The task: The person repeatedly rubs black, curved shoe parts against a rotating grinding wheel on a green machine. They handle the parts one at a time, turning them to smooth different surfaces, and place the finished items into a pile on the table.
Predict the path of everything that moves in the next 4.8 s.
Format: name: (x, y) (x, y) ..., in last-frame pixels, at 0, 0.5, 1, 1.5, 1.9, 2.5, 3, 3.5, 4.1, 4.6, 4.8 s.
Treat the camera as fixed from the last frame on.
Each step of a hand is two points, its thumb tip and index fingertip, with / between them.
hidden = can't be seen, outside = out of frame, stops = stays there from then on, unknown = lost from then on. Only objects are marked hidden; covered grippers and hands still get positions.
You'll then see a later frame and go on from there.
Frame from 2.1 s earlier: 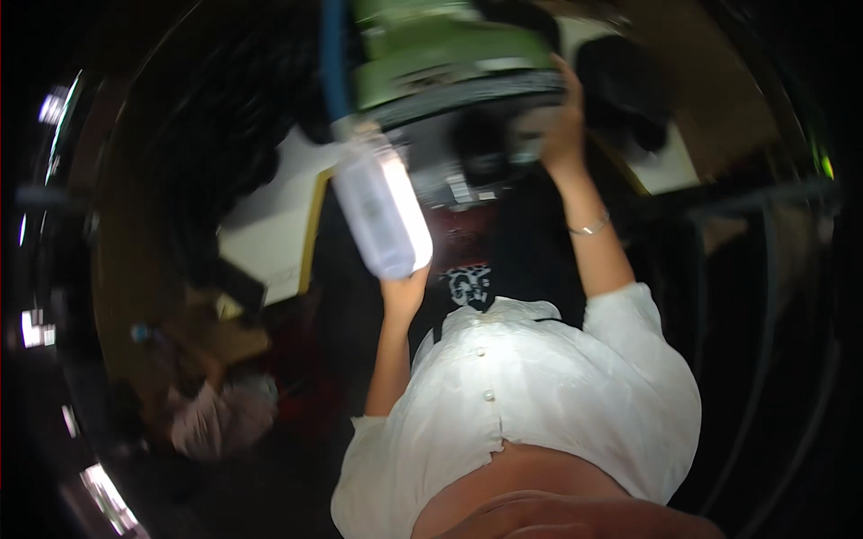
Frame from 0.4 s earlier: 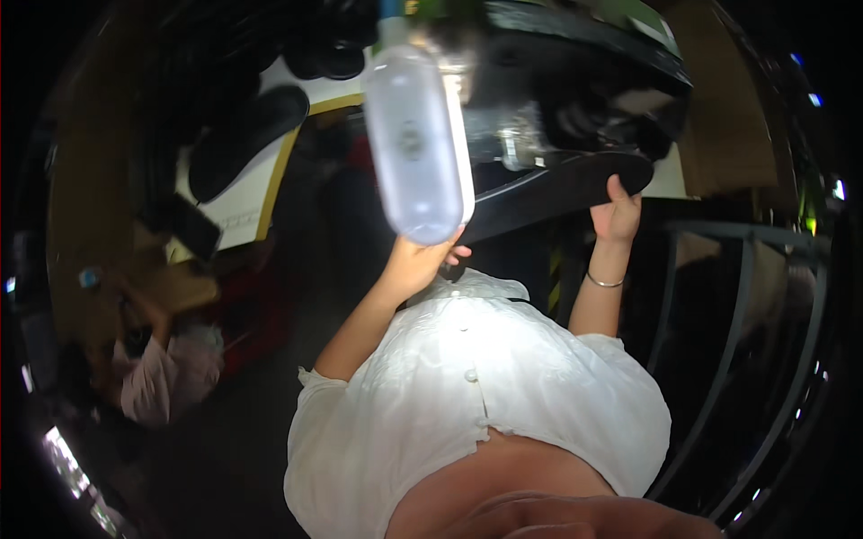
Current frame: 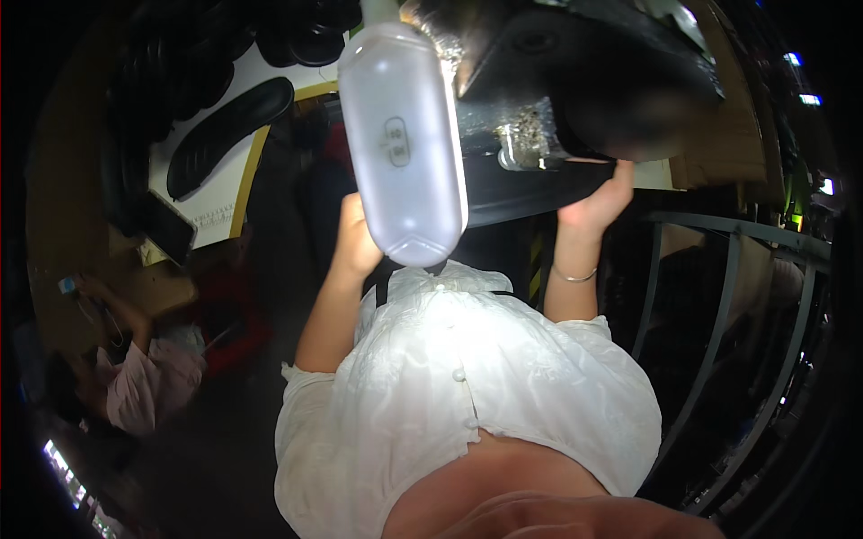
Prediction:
black shoe sole: (496, 193) (432, 220) (483, 218) (483, 201) (418, 213) (450, 232) (537, 179) (563, 153) (654, 94) hidden hidden
black shoe sole: (225, 132) (225, 132) (225, 132) (225, 132) (225, 132) (225, 132) (225, 132) (225, 132) (212, 140) (397, 226) (468, 229)
left hand: (402, 190)/(413, 184) (383, 256)/(387, 243) (460, 178)/(459, 184) (381, 217)/(387, 199) (316, 231)/(323, 215) (413, 212)/(405, 192) (456, 207)/(450, 200) (440, 222)/(433, 185) (263, 124)/(238, 81) (396, 240)/(361, 181) (470, 209)/(462, 198)
right hand: (627, 145)/(609, 111) (468, 177)/(457, 160) (488, 267)/(469, 235) (586, 159)/(571, 146) (484, 182)/(456, 153) (437, 217)/(429, 175) (626, 162)/(625, 141) (463, 145)/(528, 96) (491, 142)/(499, 121) (450, 237)/(431, 205) (456, 267)/(446, 248)

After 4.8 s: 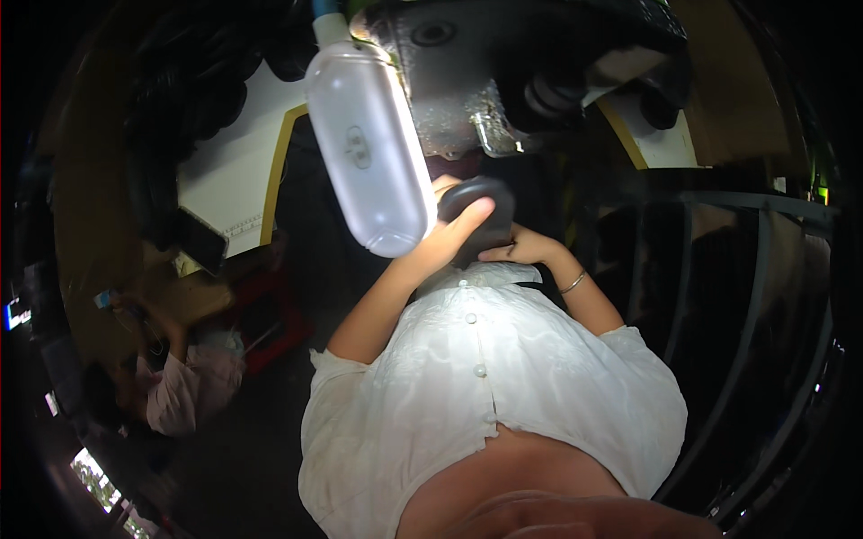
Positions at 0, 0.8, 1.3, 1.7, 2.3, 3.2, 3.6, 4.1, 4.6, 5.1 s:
black shoe sole: (479, 221) (481, 188) (454, 212) (490, 211) (496, 194) (463, 228) (468, 222) (461, 220) (543, 147) (652, 60)
left hand: (484, 201)/(477, 191) (384, 201)/(392, 187) (407, 249)/(412, 236) (482, 166)/(482, 173) (404, 219)/(411, 202) (470, 241)/(457, 208) (449, 220)/(455, 188) (443, 219)/(442, 195) (486, 213)/(483, 181) (419, 203)/(414, 186)
right hand: (482, 259)/(471, 242) (599, 121)/(572, 99) (467, 170)/(458, 148) (499, 215)/(481, 175) (591, 130)/(574, 116) (429, 186)/(422, 162) (472, 210)/(470, 192) (496, 218)/(483, 196) (561, 165)/(582, 117) (556, 30)/(584, 0)

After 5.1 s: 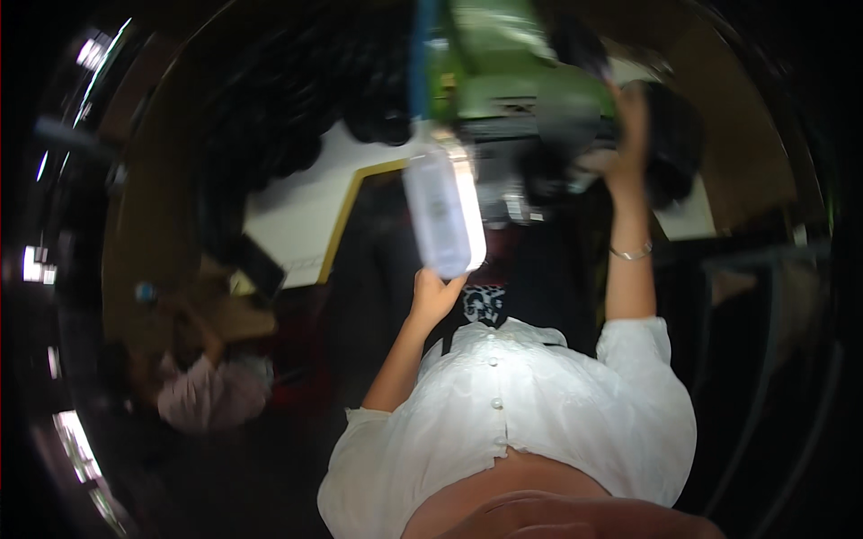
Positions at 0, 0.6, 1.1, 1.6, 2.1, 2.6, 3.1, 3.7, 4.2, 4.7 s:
black smartphone: (256, 265) (251, 257) (258, 240) (263, 248) stops
black shoe sole: hidden (215, 212) (215, 212) (204, 211) (476, 280) (549, 279) (556, 272) (493, 282) (525, 289) (553, 260)
left hand: (465, 267)/(462, 252) (278, 248)/(250, 263) (278, 229)/(250, 240) (197, 236)/(187, 238) (434, 316)/(426, 284) (545, 250)/(543, 245) (489, 254)/(501, 254) (423, 297)/(428, 291) (509, 245)/(510, 243) (475, 265)/(480, 251)
right hand: (584, 118)/(607, 88) (564, 205)/(567, 190) (563, 207)/(565, 196) (554, 219)/(555, 208) (531, 252)/(516, 248) (550, 326)/(543, 303) (631, 271)/(618, 245) (574, 241)/(538, 217) (525, 246)/(513, 225) (644, 204)/(633, 189)

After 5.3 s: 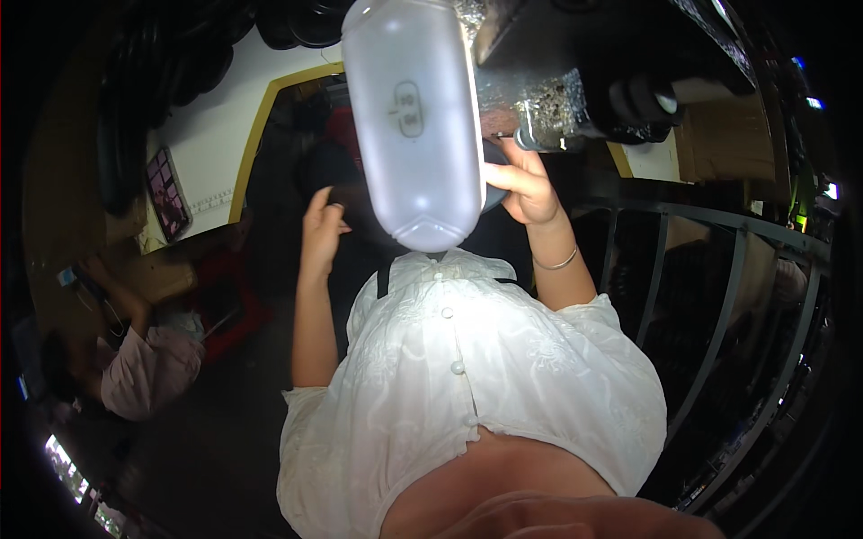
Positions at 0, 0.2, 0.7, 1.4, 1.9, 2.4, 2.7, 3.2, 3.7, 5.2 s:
black shoe sole: (418, 195) (462, 217) (680, 120) hidden hidden hidden hidden hidden hidden hidden
black shoe sole: hidden hidden hidden (122, 149) (234, 192) (501, 197) (505, 200) (505, 186) (421, 212) (397, 205)
left hand: (340, 206)/(342, 189) (412, 237)/(416, 221) (453, 224)/(448, 205) (138, 163)/(119, 177) (231, 251)/(207, 239) (437, 213)/(424, 182) (513, 163)/(509, 156) (437, 170)/(455, 170) (330, 212)/(339, 201) (306, 210)/(312, 199)
right hand: (488, 170)/(460, 131) (473, 159)/(456, 146) (706, 118)/(721, 100) (557, 112)/(562, 94) (482, 154)/(459, 162) (527, 205)/(524, 192) (465, 249)/(459, 223) (587, 201)/(566, 181) (536, 175)/(506, 147) (516, 162)/(494, 127)

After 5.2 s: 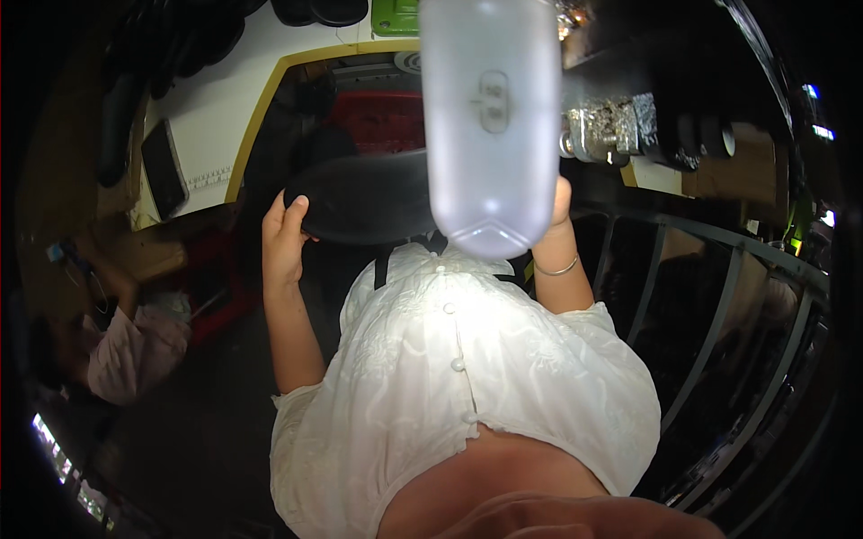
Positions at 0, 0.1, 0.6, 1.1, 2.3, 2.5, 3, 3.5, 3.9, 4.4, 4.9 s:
black shoe sole: (411, 198) (417, 200) (489, 215) (504, 174) hidden hidden hidden hidden hidden hidden hidden
black shoe sole: (116, 132) (116, 132) (116, 132) (116, 132) (116, 132) (110, 131) (143, 215) (430, 194) (476, 196) (548, 154) (462, 155)
left hand: (308, 195)/(315, 184) (323, 201)/(325, 186) (446, 209)/(441, 195) (429, 155)/(403, 144) (150, 150)/(127, 159) (115, 160)/(112, 169) (171, 194)/(138, 184) (359, 165)/(356, 137) (511, 155)/(499, 151) (494, 142)/(486, 149) (365, 151)/(361, 141)
right hand: (531, 163)/(511, 125) (516, 166)/(495, 128) (510, 153)/(494, 107) (581, 134)/(563, 118) (567, 102)/(574, 86) (547, 118)/(551, 101) (480, 126)/(466, 120) (469, 204)/(456, 205) (463, 223)/(455, 193) (578, 124)/(559, 109) (585, 128)/(569, 102)

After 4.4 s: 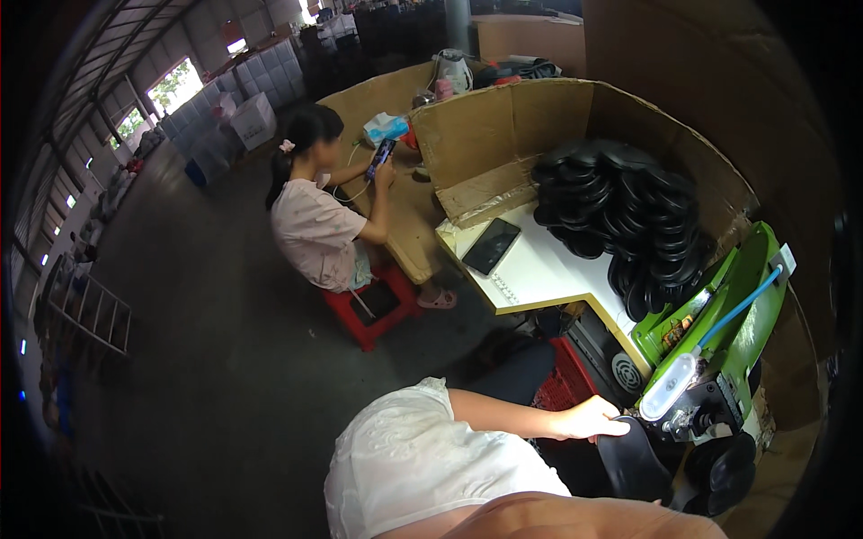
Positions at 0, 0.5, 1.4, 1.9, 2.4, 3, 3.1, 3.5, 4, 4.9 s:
black shoe sole: (634, 465) (605, 425) (600, 462) (617, 461) (566, 425) (621, 445) (625, 453) (742, 487) (727, 494) (741, 447)
left hand: (626, 429)/(616, 433) (577, 378)/(577, 372) (621, 434)/(615, 435) (581, 420)/(590, 416) (526, 386)/(532, 392) (576, 440)/(582, 430) (583, 435)/(588, 425) (564, 418)/(566, 414) (546, 380)/(546, 378) (588, 168)/(566, 140)
right hand: (659, 467)/(657, 455) (665, 461)/(669, 446) (582, 474)/(595, 452) (663, 491)/(667, 478) (627, 448)/(630, 423) (647, 456)/(663, 433) (665, 473)/(673, 457) (711, 528)/(718, 526) (728, 517)/(724, 515) (701, 497)/(703, 492)

